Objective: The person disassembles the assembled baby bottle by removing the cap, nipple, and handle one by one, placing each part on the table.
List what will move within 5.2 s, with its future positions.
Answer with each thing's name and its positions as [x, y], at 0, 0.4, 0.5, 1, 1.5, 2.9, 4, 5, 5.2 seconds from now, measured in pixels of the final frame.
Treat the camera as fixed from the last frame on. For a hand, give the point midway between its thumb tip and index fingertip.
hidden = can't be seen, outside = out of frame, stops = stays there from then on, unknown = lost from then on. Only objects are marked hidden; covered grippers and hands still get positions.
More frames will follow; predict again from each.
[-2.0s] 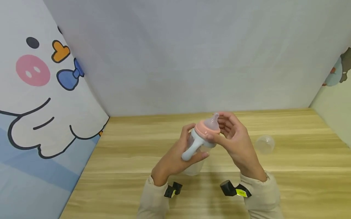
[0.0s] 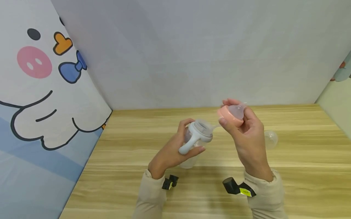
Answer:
pink collar with clear nipple and straw: [232, 114] [242, 111] [244, 112] [248, 113] [249, 113] [257, 120] [271, 122] [260, 115] [260, 115]
right hand: [219, 110] [228, 107] [229, 108] [232, 109] [234, 110] [240, 113] [254, 115] [243, 110] [243, 110]

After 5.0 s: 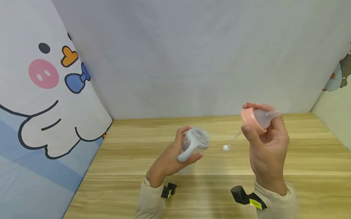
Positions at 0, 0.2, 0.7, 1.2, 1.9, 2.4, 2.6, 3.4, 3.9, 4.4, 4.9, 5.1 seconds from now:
pink collar with clear nipple and straw: [257, 120] [257, 120] [251, 119] [250, 117] [241, 117] [237, 120] [236, 121] [234, 123] [233, 125] [231, 128] [230, 132] [231, 131]
right hand: [242, 115] [241, 116] [236, 115] [237, 115] [228, 115] [223, 117] [222, 118] [220, 120] [219, 123] [217, 125] [218, 131] [219, 130]

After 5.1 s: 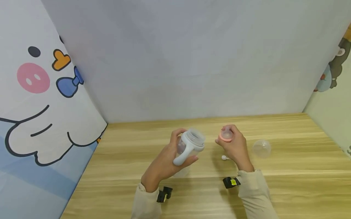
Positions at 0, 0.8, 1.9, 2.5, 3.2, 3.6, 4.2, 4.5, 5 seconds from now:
pink collar with clear nipple and straw: [227, 134] [233, 135] [236, 143] [236, 145] [235, 148] stops
right hand: [215, 133] [221, 134] [226, 140] [226, 136] [224, 125] [224, 120] [220, 119] [218, 119] [209, 125]

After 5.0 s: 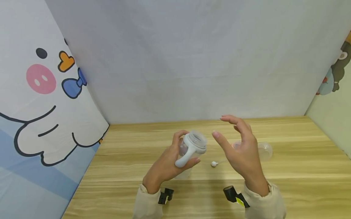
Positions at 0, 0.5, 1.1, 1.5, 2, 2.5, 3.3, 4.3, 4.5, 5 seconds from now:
clear baby bottle body: [188, 159] [189, 158] [191, 157] [190, 160] [190, 161] [192, 157] [192, 155] [191, 152] stops
pale blue bottle handle ring: [193, 146] [194, 145] [195, 145] [195, 148] [197, 149] [202, 145] [209, 141] [214, 138] stops
right hand: [213, 125] [204, 128] [192, 134] [187, 137] [187, 138] [194, 135] [203, 130] [208, 127] [207, 127] [205, 128]

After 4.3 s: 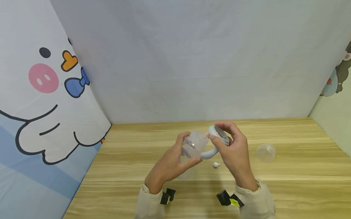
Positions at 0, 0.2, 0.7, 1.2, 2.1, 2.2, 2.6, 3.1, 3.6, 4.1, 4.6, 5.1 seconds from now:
pale blue bottle handle ring: [216, 140] [217, 140] [215, 140] [214, 142] [214, 143] [214, 143] [214, 145] [214, 146] [214, 147] [213, 149] [213, 152] [213, 154]
right hand: [209, 129] [208, 129] [206, 130] [207, 131] [208, 134] [208, 134] [208, 136] [207, 138] [208, 139] [206, 141] [206, 146] [206, 149]

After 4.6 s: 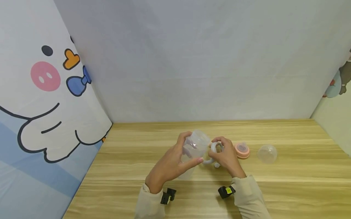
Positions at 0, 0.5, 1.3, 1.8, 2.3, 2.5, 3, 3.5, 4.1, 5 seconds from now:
clear baby bottle body: [192, 155] [192, 155] [191, 156] [192, 155] [195, 152] [195, 152] [195, 152] [195, 152] [194, 145] [190, 142]
left hand: [195, 143] [195, 143] [194, 145] [194, 145] [197, 141] [197, 141] [197, 142] [198, 141] [193, 135] [188, 134]
right hand: [207, 145] [207, 148] [207, 150] [207, 149] [208, 142] [208, 138] [212, 131] [215, 128] [218, 127] [219, 127]

